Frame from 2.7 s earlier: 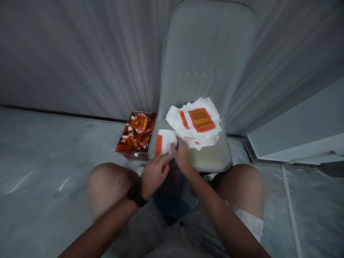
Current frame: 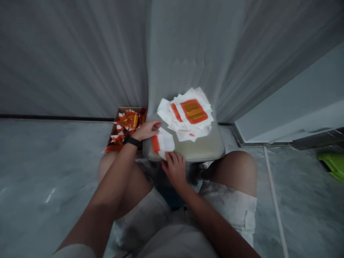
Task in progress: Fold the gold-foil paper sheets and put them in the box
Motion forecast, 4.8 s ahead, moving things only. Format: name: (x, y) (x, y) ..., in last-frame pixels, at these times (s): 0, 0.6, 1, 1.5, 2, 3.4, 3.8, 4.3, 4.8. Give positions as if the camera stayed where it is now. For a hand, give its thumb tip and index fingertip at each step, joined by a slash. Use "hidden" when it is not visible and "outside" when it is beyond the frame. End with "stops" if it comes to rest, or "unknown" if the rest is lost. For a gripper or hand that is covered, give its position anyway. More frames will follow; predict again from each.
folded gold-foil paper sheet: (163, 143) (164, 143) (164, 142) (167, 142) (178, 147) (187, 151) (188, 150) (189, 152) (190, 150)
left hand: (160, 130)/(162, 124) (161, 130)/(159, 126) (162, 131)/(164, 128) (162, 132)/(163, 131) (171, 152)/(169, 138) (171, 154)/(177, 150) (172, 153)/(177, 151) (174, 155)/(178, 153) (179, 150)/(183, 145)
right hand: (164, 160)/(165, 152) (166, 159)/(164, 151) (168, 158)/(163, 149) (175, 154)/(169, 150) (193, 155)/(186, 152) (200, 158)/(196, 154) (202, 158)/(197, 154) (203, 160)/(197, 156) (206, 153)/(202, 147)

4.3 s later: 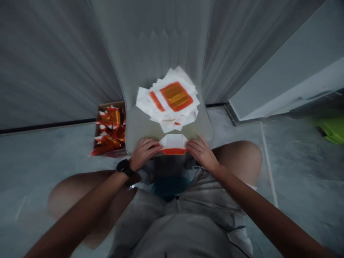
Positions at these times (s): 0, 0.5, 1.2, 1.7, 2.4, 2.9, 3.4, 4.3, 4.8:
folded gold-foil paper sheet: (174, 145) (175, 142) (177, 142) (175, 138) (163, 119) (168, 119) (164, 118) (164, 116) (161, 115)
left hand: (158, 150)/(163, 147) (163, 144)/(167, 138) (167, 147)/(172, 142) (165, 133)/(166, 130) (158, 106)/(159, 116) (166, 106)/(166, 110) (158, 102)/(160, 110) (158, 110)/(162, 118) (152, 107)/(157, 113)
right hand: (189, 151)/(183, 147) (191, 143)/(187, 137) (186, 146)/(183, 144) (185, 139)/(183, 141) (164, 125)/(167, 128) (162, 125)/(164, 128) (160, 129)/(162, 128) (161, 126)/(162, 126) (161, 125)/(160, 130)

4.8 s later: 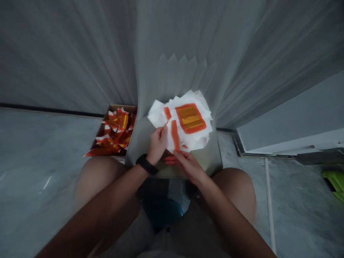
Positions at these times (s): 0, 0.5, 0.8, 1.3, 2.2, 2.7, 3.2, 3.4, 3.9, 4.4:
folded gold-foil paper sheet: (174, 137) (173, 135) (172, 133) (173, 135) (178, 147) (185, 160) (170, 166) (171, 163) (166, 164) (173, 146)
left hand: (167, 126)/(169, 132) (164, 126)/(167, 131) (162, 124)/(166, 130) (165, 123)/(167, 130) (179, 130)/(178, 130) (184, 140)/(184, 146) (181, 149)/(182, 150) (180, 150)/(180, 151) (181, 155)/(182, 151) (171, 149)/(170, 136)
right hand: (172, 150)/(169, 152) (178, 148)/(176, 142) (180, 146)/(173, 147) (179, 147)/(175, 150) (180, 146)/(179, 155) (188, 140)/(189, 140) (183, 152)/(186, 152) (182, 152)/(186, 154) (181, 152)/(184, 153) (184, 151)/(184, 151)

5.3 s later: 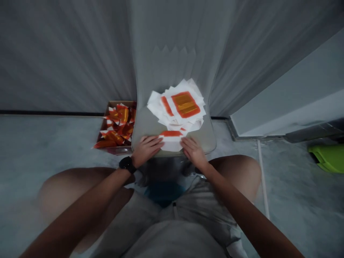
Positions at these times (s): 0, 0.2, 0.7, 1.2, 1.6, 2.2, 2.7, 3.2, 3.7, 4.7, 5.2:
left hand: (159, 148)/(165, 144) (159, 149)/(164, 145) (158, 150)/(165, 148) (160, 150)/(166, 146) (161, 145)/(164, 142) (167, 137)/(165, 135) (167, 137)/(163, 134) (169, 141)/(164, 139) (165, 138)/(164, 135) (163, 134)/(164, 134) (163, 134)/(163, 134)
right hand: (184, 148)/(178, 143) (185, 149)/(180, 144) (185, 153)/(180, 148) (184, 152)/(180, 147) (186, 147)/(183, 145) (189, 142)/(186, 142) (189, 142)/(188, 137) (187, 142)/(187, 143) (181, 139)/(179, 139) (175, 137)/(174, 140) (175, 136)/(174, 137)

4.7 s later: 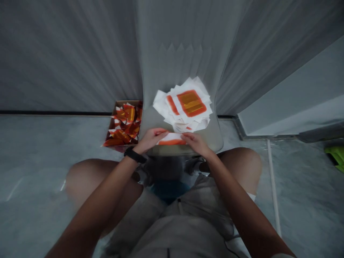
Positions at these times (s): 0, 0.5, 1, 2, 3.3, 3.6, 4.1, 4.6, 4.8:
folded gold-foil paper sheet: (172, 139) (173, 138) (175, 136) (172, 135) (173, 134) (174, 133) (180, 129) (181, 124) (180, 123)
left hand: (169, 133)/(170, 132) (169, 133)/(168, 132) (167, 131)/(166, 130) (164, 125)/(163, 128) (168, 125)/(169, 127) (169, 120)/(170, 123) (180, 113)/(179, 117) (181, 115)/(179, 118) (180, 116)/(179, 121)
right hand: (181, 136)/(179, 138) (181, 134)/(180, 136) (183, 139)/(186, 135) (182, 135)/(184, 136) (177, 137)/(174, 138) (177, 137)/(175, 138) (178, 122)/(175, 116) (182, 119)/(177, 115) (181, 119)/(176, 116)

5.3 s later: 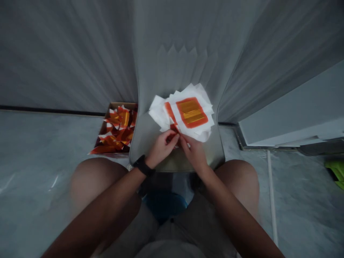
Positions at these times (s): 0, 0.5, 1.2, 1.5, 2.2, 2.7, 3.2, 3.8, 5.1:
folded gold-foil paper sheet: (176, 134) (175, 135) (180, 144) (179, 140) (179, 141) (178, 139) (177, 138) (104, 119) hidden
left hand: (180, 135)/(180, 138) (179, 139)/(181, 141) (174, 141)/(174, 146) (173, 136)/(173, 142) (177, 140)/(172, 146) (177, 144)/(174, 149) (173, 143)/(169, 149) (102, 123)/(94, 130) unknown
right hand: (181, 137)/(175, 134) (181, 137)/(176, 142) (185, 137)/(183, 145) (185, 138)/(181, 142) (185, 139)/(184, 145) (183, 140)/(183, 146) (186, 137)/(183, 143) (167, 162)/(164, 162) (170, 162)/(167, 161)

